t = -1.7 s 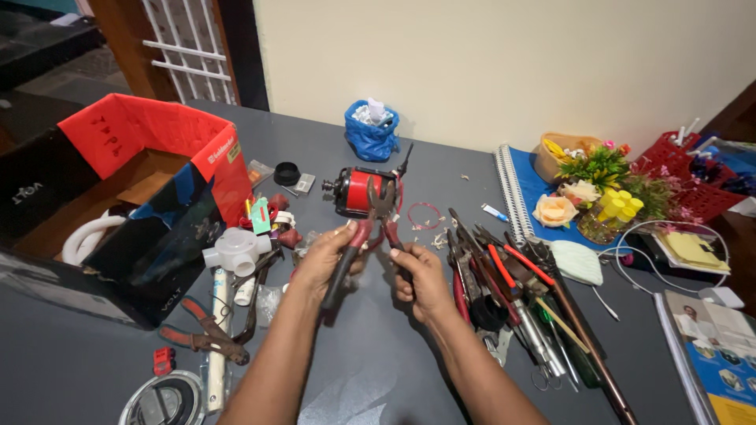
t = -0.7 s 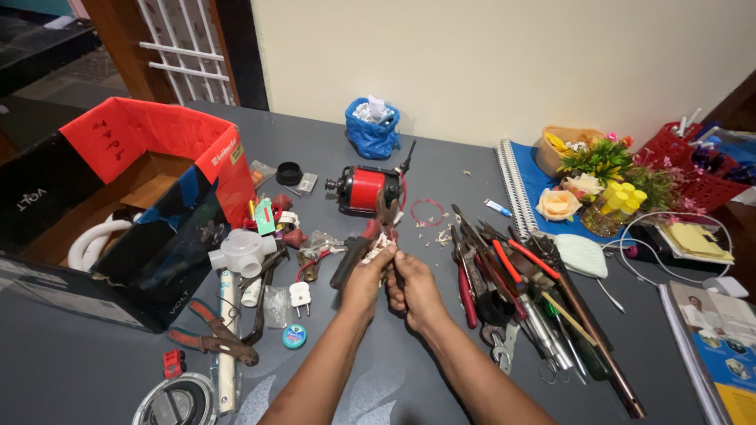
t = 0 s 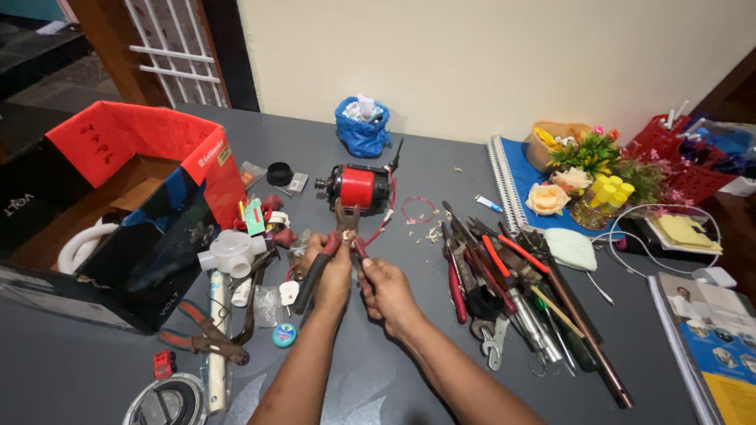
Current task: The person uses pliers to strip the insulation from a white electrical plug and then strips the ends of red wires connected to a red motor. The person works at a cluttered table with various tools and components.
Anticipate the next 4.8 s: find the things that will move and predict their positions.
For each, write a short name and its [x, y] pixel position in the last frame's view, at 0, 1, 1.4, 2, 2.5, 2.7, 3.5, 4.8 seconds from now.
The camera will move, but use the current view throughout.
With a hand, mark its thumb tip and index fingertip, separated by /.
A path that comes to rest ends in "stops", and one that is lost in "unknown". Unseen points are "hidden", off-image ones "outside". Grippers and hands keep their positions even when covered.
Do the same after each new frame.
large pliers with red and black handles: [343, 244] [359, 238] [392, 247] [403, 243] [432, 236] [416, 237] [403, 239] [426, 232]
small white plastic socket piece: [350, 237] [379, 240] [392, 242] [387, 250] [384, 271] [361, 262] [372, 243] hidden
left hand: [351, 233]/[338, 246] [370, 240]/[373, 239] [376, 254]/[376, 227] [392, 260]/[389, 246] [380, 244]/[392, 264] [355, 236]/[374, 258] [375, 243]/[386, 239] [383, 245]/[382, 282]
right hand: [368, 260]/[364, 278] [379, 253]/[375, 273] [395, 243]/[386, 249] [410, 235]/[406, 253] [443, 225]/[433, 242] [417, 233]/[418, 248] [388, 256]/[402, 251] [439, 221]/[431, 245]

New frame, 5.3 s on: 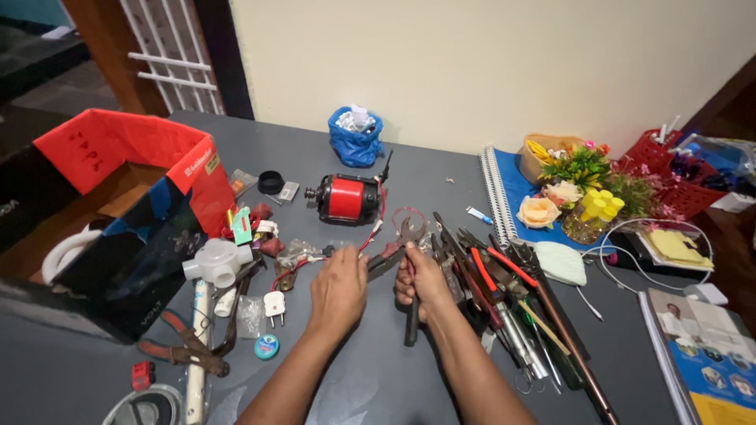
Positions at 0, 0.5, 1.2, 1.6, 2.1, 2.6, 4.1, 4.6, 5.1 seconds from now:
large pliers with red and black handles: [403, 251] [414, 249] [404, 245] [428, 239] [405, 220] [449, 234] [460, 270] stops
red motor wire: [364, 244] [364, 244] [364, 244] [364, 244] [364, 244] [364, 244] [364, 244] [364, 244] [342, 250]
left hand: [367, 259]/[358, 262] [405, 256]/[398, 239] [403, 248]/[394, 267] [408, 262]/[400, 276] [394, 249]/[400, 248] [393, 243]/[389, 254] [360, 259]/[363, 268] [368, 302]/[370, 292] [352, 277]/[345, 261]
right hand: [412, 245]/[405, 266] [419, 235]/[409, 260] [406, 232]/[402, 250] [434, 228]/[423, 247] [392, 245]/[388, 230] [437, 260]/[454, 257] [368, 267]/[374, 257] [291, 265]/[277, 260] [268, 263]/[261, 253]

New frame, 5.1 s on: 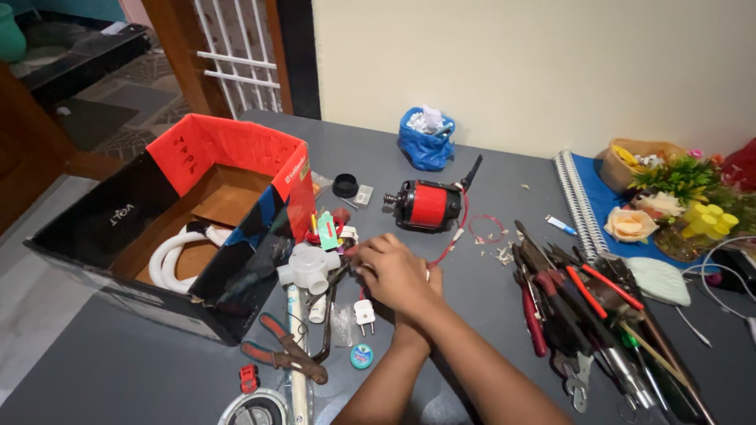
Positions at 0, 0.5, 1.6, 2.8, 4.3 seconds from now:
brass metal piece: [369, 285] [369, 285] [369, 285] [432, 232] [433, 271]
red motor wire: [437, 262] [433, 261] [380, 240] [409, 245] [409, 245]
left hand: [440, 289]/[433, 272] [455, 301]/[451, 287] [456, 298]/[458, 287] [441, 280]/[439, 260] [428, 269]/[430, 256]
right hand: [363, 274]/[357, 263] [375, 288]/[359, 284] [387, 266]/[384, 268] [431, 245]/[443, 245] [441, 274]/[429, 255]

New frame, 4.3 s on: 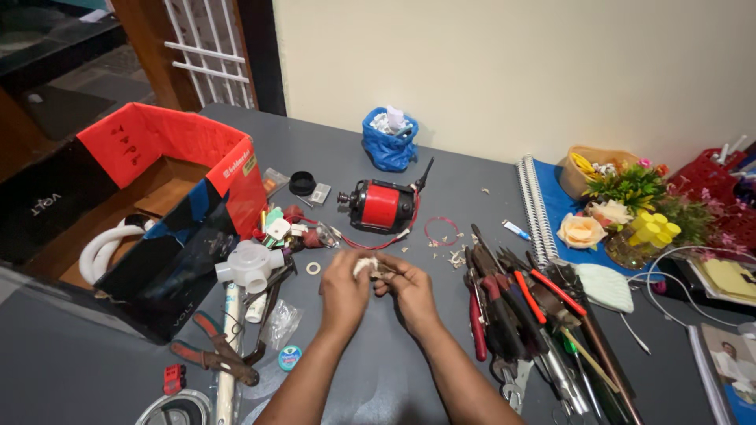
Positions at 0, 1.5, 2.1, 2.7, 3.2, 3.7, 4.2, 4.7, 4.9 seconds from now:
small white plastic socket piece: [366, 266] [364, 268] [366, 277] [374, 272] [369, 276] [371, 274] [368, 276] [376, 279] [364, 272]
left hand: [367, 269]/[369, 257] [370, 268]/[372, 260] [374, 276]/[366, 268] [376, 272]/[378, 260] [375, 279]/[372, 269] [376, 271]/[381, 267] [378, 275]/[372, 270] [382, 279]/[386, 266] [370, 273]/[369, 259]
right hand: [387, 276]/[377, 256] [378, 275]/[378, 265] [394, 264]/[389, 257] [385, 272]/[384, 268] [391, 265]/[386, 261] [399, 259]/[393, 261] [390, 263]/[386, 263] [401, 257]/[392, 255] [392, 262]/[381, 253]

